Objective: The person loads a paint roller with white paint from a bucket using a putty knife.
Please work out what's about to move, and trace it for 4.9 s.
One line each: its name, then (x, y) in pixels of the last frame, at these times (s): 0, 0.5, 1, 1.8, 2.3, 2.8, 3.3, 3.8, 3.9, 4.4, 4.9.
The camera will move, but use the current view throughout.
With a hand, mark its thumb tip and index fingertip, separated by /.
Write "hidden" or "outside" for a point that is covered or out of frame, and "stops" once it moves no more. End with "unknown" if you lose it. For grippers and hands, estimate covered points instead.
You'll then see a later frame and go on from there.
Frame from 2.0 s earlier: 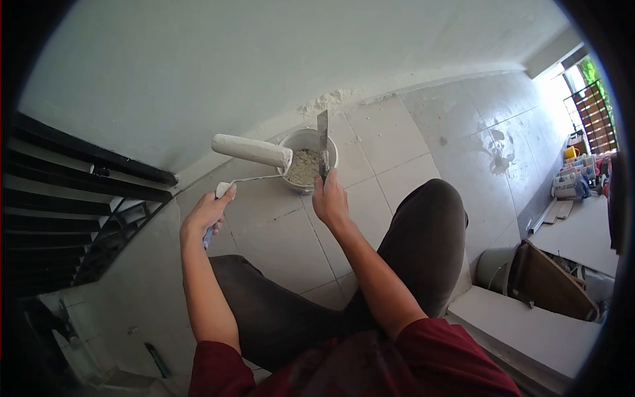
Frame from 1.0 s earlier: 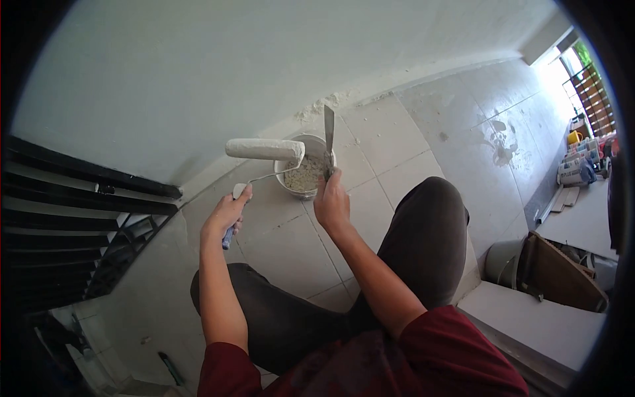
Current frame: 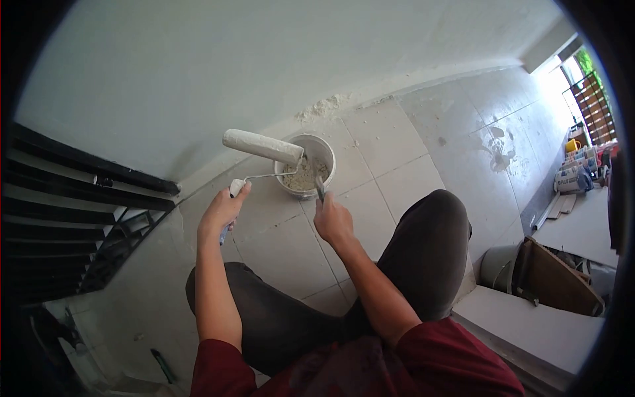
metal putty knife: (316, 179) (314, 180) (315, 180) (319, 179) (318, 180) (314, 166) (316, 157) (321, 145) (318, 162) (306, 167) (297, 168)
left hand: (250, 183)/(240, 202) (247, 184)/(238, 200) (247, 178)/(239, 198) (243, 173)/(236, 189) (243, 174)/(236, 189) (242, 175)/(234, 189) (241, 173)/(234, 186) (239, 175)/(232, 190) (240, 176)/(234, 192) (245, 183)/(242, 200) (242, 201)/(229, 210)
right hand: (318, 199)/(326, 198) (312, 199)/(322, 201) (314, 203)/(323, 202) (322, 198)/(331, 196) (321, 196)/(331, 194) (319, 193)/(329, 191) (320, 188)/(330, 185) (317, 182)/(325, 183) (318, 188)/(324, 187) (307, 183)/(312, 181) (302, 190)/(309, 184)

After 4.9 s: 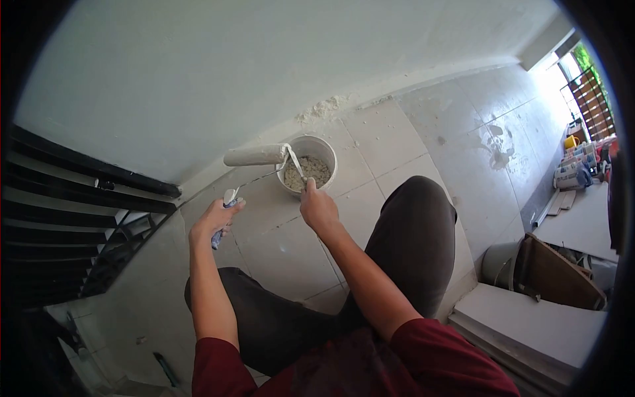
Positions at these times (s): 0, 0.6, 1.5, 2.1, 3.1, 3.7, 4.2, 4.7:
paint roller with blue handle: (255, 170) (255, 167) (249, 183) (246, 177) (246, 181) (257, 168) stops
metal putty knife: (299, 169) (311, 179) (300, 183) (295, 178) (298, 178) (304, 171) (300, 183) (305, 175)
left hand: (244, 203)/(232, 212) (244, 197)/(233, 208) (233, 211)/(221, 219) (235, 209)/(227, 213) (231, 223)/(224, 214) (247, 206)/(238, 201) (244, 211)/(237, 208) (237, 218)/(234, 205)

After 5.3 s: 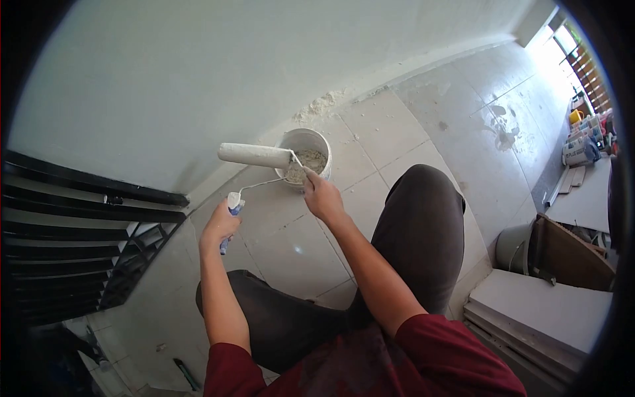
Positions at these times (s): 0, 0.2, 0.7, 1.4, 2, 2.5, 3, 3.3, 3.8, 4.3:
paint roller with blue handle: (256, 171) (255, 174) (254, 174) (254, 175) (252, 175) (255, 175) (254, 182) (255, 174) (254, 181) (255, 185)
metal putty knife: (302, 169) (304, 170) (297, 168) (302, 172) (293, 166) (310, 167) (322, 133) (304, 132) (299, 147) (307, 142)
left hand: (239, 220)/(237, 206) (241, 222)/(238, 209) (241, 224)/(239, 212) (241, 225)/(239, 213) (238, 225)/(237, 213) (243, 222)/(239, 214) (252, 223)/(243, 225) (255, 221)/(245, 223) (255, 227)/(247, 226) (255, 228)/(246, 228)
right hand: (308, 181)/(307, 167) (306, 177)/(305, 171) (303, 184)/(302, 169) (303, 177)/(302, 168) (303, 186)/(299, 172) (312, 177)/(310, 179) (303, 166)/(310, 158) (302, 162)/(312, 157) (304, 178)/(313, 175) (305, 183)/(313, 180)

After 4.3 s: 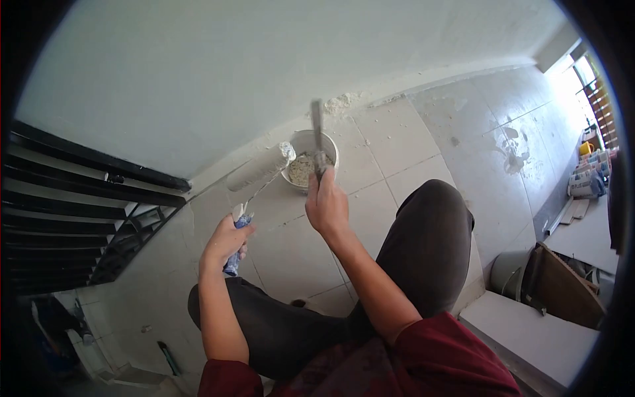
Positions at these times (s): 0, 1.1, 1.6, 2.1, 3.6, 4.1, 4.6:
paint roller with blue handle: (261, 181) (257, 177) (261, 171) (264, 165) (249, 176) (250, 183) (252, 182)
metal putty knife: (319, 144) (306, 177) (331, 141) (307, 149) (317, 142) (314, 154) (305, 172)
left hand: (255, 225)/(246, 223) (250, 227)/(241, 225) (263, 219)/(253, 223) (270, 221)/(261, 220) (243, 232)/(235, 227) (241, 235)/(235, 232) (246, 229)/(240, 225)

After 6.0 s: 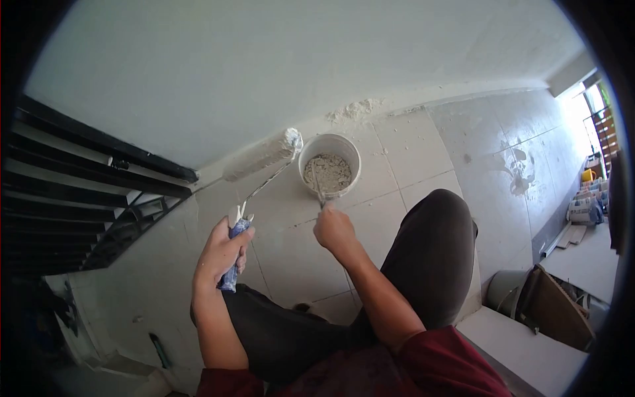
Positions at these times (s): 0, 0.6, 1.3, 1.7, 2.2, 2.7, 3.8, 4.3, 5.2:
paint roller with blue handle: (261, 176) (263, 179) (277, 175) (310, 179) (288, 187) (298, 185) (303, 180) (301, 191) (284, 177)
metal putty knife: (319, 192) (314, 154) (350, 128) (359, 126) (324, 137) (333, 137) (345, 127) (347, 132) (356, 130)
left hand: (252, 232)/(245, 230) (257, 232)/(250, 228) (280, 234)/(271, 236) (321, 248)/(306, 236) (304, 249)/(289, 238) (311, 240)/(298, 237) (313, 248)/(297, 235) (306, 259)/(295, 245) (296, 242)/(286, 238)
right hand: (319, 212)/(328, 208) (322, 194)/(334, 188) (332, 156)/(333, 163) (343, 139)/(340, 154) (316, 151)/(316, 170) (325, 156)/(325, 166) (335, 145)/(330, 156) (330, 150)/(331, 163) (346, 157)/(354, 161)

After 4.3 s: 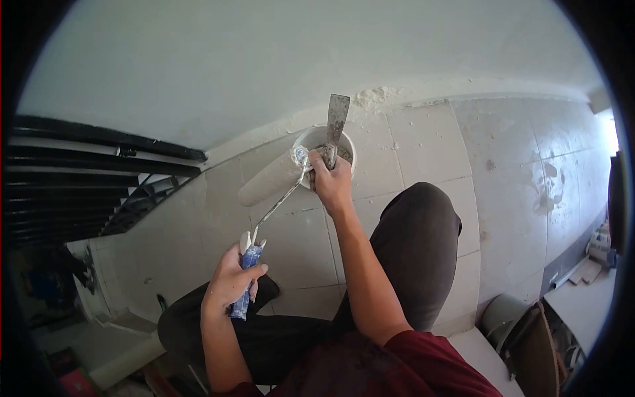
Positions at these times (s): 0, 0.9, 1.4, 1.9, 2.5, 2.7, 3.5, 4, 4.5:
paint roller with blue handle: (272, 198) (251, 186) (250, 192) (248, 191) (253, 196) (254, 193) (267, 187) (262, 189) (263, 183)
metal putty knife: (334, 134) (342, 133) (307, 167) (329, 135) (314, 183) (351, 141) (311, 155) (324, 146) (350, 146)
left hand: (266, 268)/(262, 250) (255, 252)/(249, 246) (254, 254)/(248, 248) (250, 252)/(244, 244) (252, 257)/(247, 249) (254, 254)/(248, 247) (266, 249)/(258, 244) (261, 255)/(253, 250) (260, 250)/(255, 245)
right hand: (312, 153)/(313, 167) (326, 164)/(337, 168) (301, 180)/(311, 182) (316, 170)/(328, 171) (311, 187)/(316, 189) (323, 168)/(322, 171) (315, 173)/(323, 180) (307, 176)/(317, 180) (318, 170)/(321, 176)

